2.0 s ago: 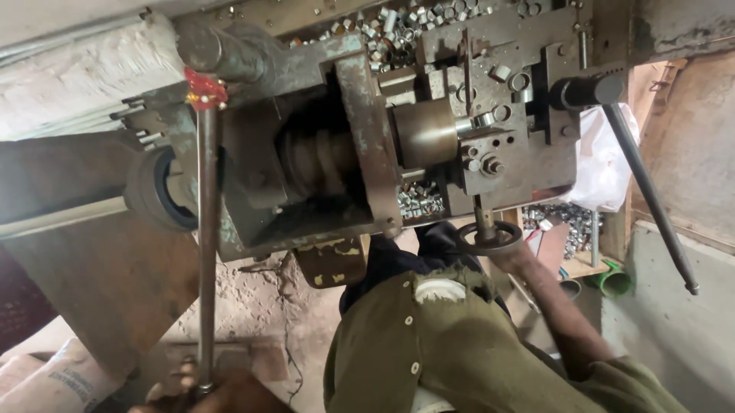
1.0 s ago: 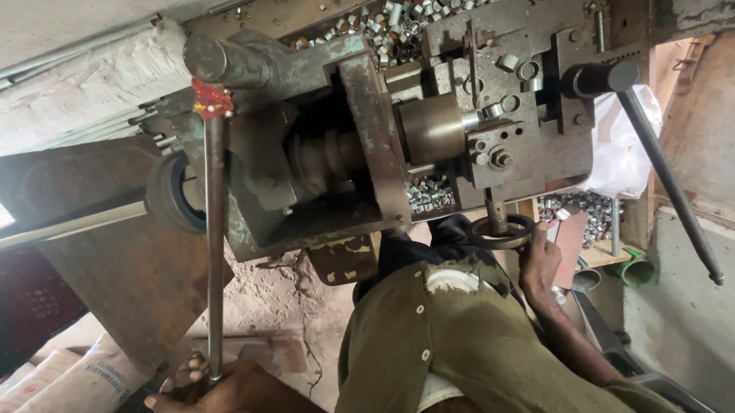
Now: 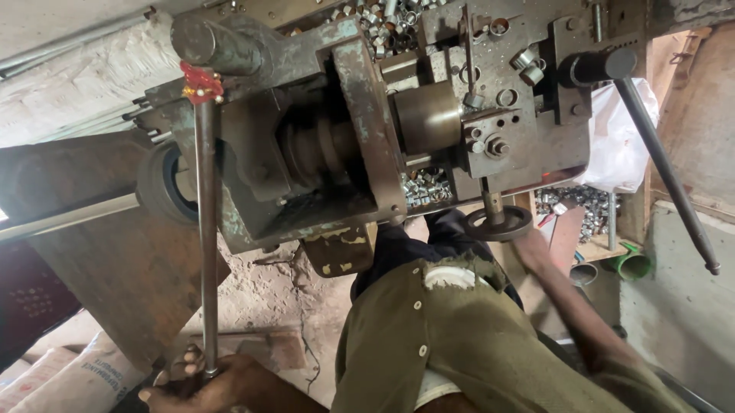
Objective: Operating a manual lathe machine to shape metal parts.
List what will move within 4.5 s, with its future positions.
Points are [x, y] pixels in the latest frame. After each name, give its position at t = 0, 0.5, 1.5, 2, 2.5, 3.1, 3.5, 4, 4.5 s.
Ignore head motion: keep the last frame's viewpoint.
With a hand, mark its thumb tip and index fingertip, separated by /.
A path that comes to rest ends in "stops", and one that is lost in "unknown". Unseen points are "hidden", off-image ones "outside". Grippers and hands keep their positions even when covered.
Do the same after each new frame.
left hand: [184, 347]/[145, 394] [193, 346]/[159, 394] [178, 357]/[143, 393] [176, 355]/[144, 393] [190, 354]/[149, 391] [198, 356]/[163, 394] [175, 360]/[138, 391] [170, 369]/[144, 389] [179, 354]/[140, 392]
right hand: [507, 225]/[504, 232] [491, 224]/[484, 222] [546, 219]/[517, 243] [548, 214]/[521, 243] [482, 231]/[486, 232] [494, 226]/[484, 222] [509, 234]/[510, 218] [531, 222]/[507, 237] [545, 217]/[518, 245]

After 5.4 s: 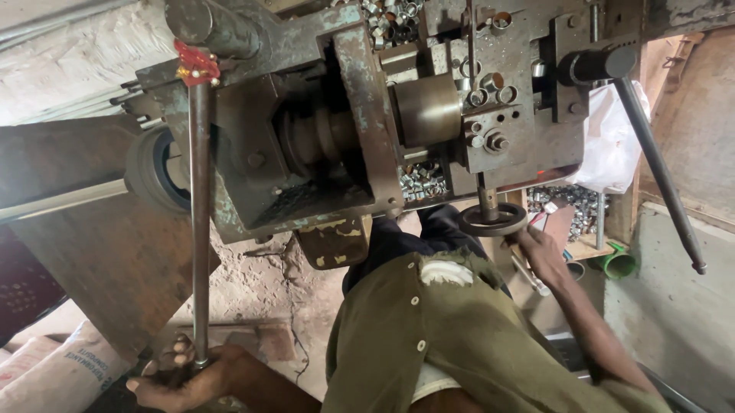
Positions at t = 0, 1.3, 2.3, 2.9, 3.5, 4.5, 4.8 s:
left hand: [177, 347]/[131, 383] [172, 361]/[131, 386] [175, 350]/[129, 383] [168, 346]/[126, 382] [170, 353]/[128, 383] [166, 358]/[131, 382] [168, 352]/[133, 380]
right hand: [515, 234]/[505, 237] [538, 215]/[509, 230] [497, 223]/[493, 226] [473, 237]/[470, 230] [491, 230]/[477, 241] [491, 223]/[486, 232] [499, 219]/[497, 213]

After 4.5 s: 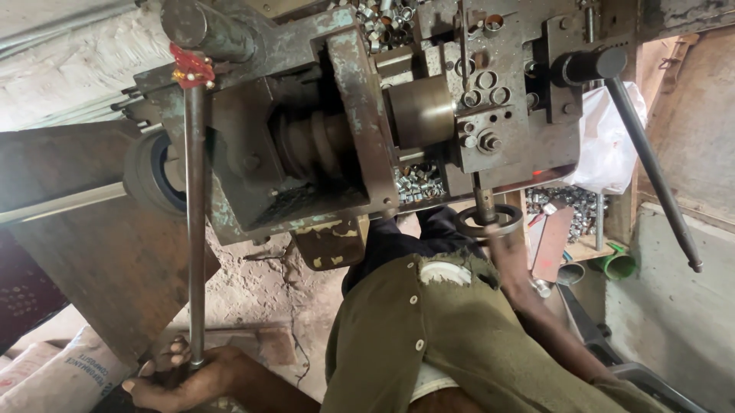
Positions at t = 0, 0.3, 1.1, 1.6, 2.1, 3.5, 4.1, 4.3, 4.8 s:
left hand: [163, 359]/[128, 383] [166, 353]/[130, 380] [169, 350]/[130, 380] [149, 384]/[130, 367] [165, 365]/[131, 376] [166, 356]/[130, 377] [179, 338]/[130, 379] [179, 339]/[131, 378] [173, 347]/[136, 377]
right hand: [489, 225]/[485, 234] [497, 221]/[496, 215] [496, 240]/[490, 232] [520, 214]/[493, 233] [536, 210]/[517, 239] [465, 224]/[462, 219] [506, 223]/[490, 233] [532, 215]/[504, 232] [540, 209]/[516, 240]

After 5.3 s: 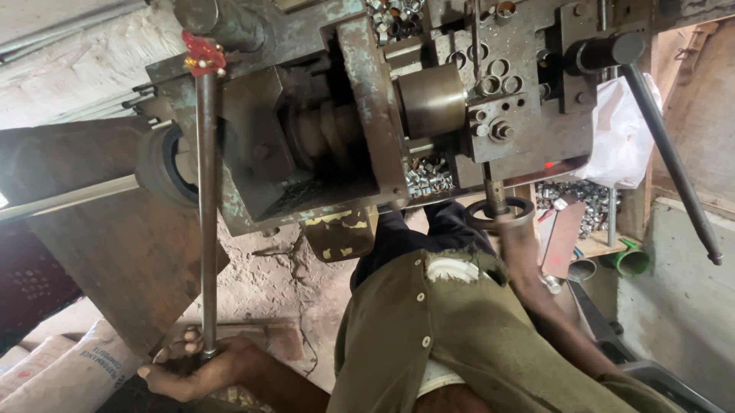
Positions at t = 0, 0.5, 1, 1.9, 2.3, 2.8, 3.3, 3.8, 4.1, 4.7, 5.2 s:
left hand: [176, 354]/[140, 374] [192, 332]/[145, 370] [179, 329]/[139, 374] [177, 352]/[139, 374] [172, 355]/[140, 371] [185, 339]/[143, 376] [191, 341]/[146, 376] [182, 336]/[145, 376] [187, 335]/[134, 377] [193, 337]/[138, 377] [176, 355]/[140, 375]
right hand: [505, 213]/[501, 213] [480, 239]/[477, 234] [479, 234]/[485, 212] [543, 213]/[514, 236] [547, 208]/[523, 241] [474, 223]/[477, 223] [467, 233]/[460, 219] [497, 239]/[497, 219] [462, 238]/[465, 229] [548, 207]/[522, 236] [488, 222]/[488, 223]

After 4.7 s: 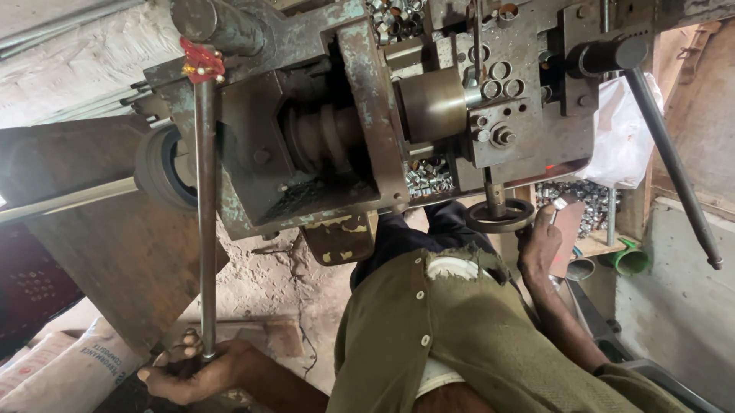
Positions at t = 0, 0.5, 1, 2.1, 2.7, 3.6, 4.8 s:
left hand: [195, 337]/[141, 377] [178, 354]/[143, 374] [185, 343]/[146, 376] [182, 336]/[144, 378] [183, 347]/[143, 376] [204, 342]/[161, 381] [181, 357]/[146, 376]
right hand: [551, 207]/[524, 235] [490, 221]/[491, 223] [485, 237]/[476, 232] [535, 212]/[507, 226] [549, 206]/[524, 236] [496, 225]/[480, 218] [549, 208]/[525, 237]

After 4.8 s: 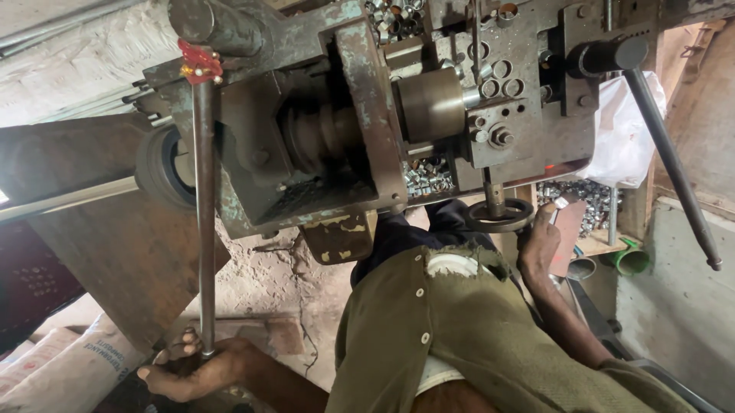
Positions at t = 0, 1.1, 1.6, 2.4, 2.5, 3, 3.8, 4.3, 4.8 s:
left hand: [180, 354]/[145, 372] [195, 336]/[144, 373] [179, 353]/[140, 375] [139, 377]/[169, 358] [136, 377]/[167, 359] [144, 378]/[166, 358] [202, 338]/[159, 376] [135, 378]/[170, 363] [139, 376]/[167, 360]
right hand: [549, 206]/[525, 235] [479, 225]/[473, 220] [497, 245]/[492, 236] [546, 210]/[518, 235] [547, 209]/[519, 236] [506, 221]/[500, 227] [499, 228]/[485, 216] [503, 220]/[500, 210] [534, 211]/[508, 221]

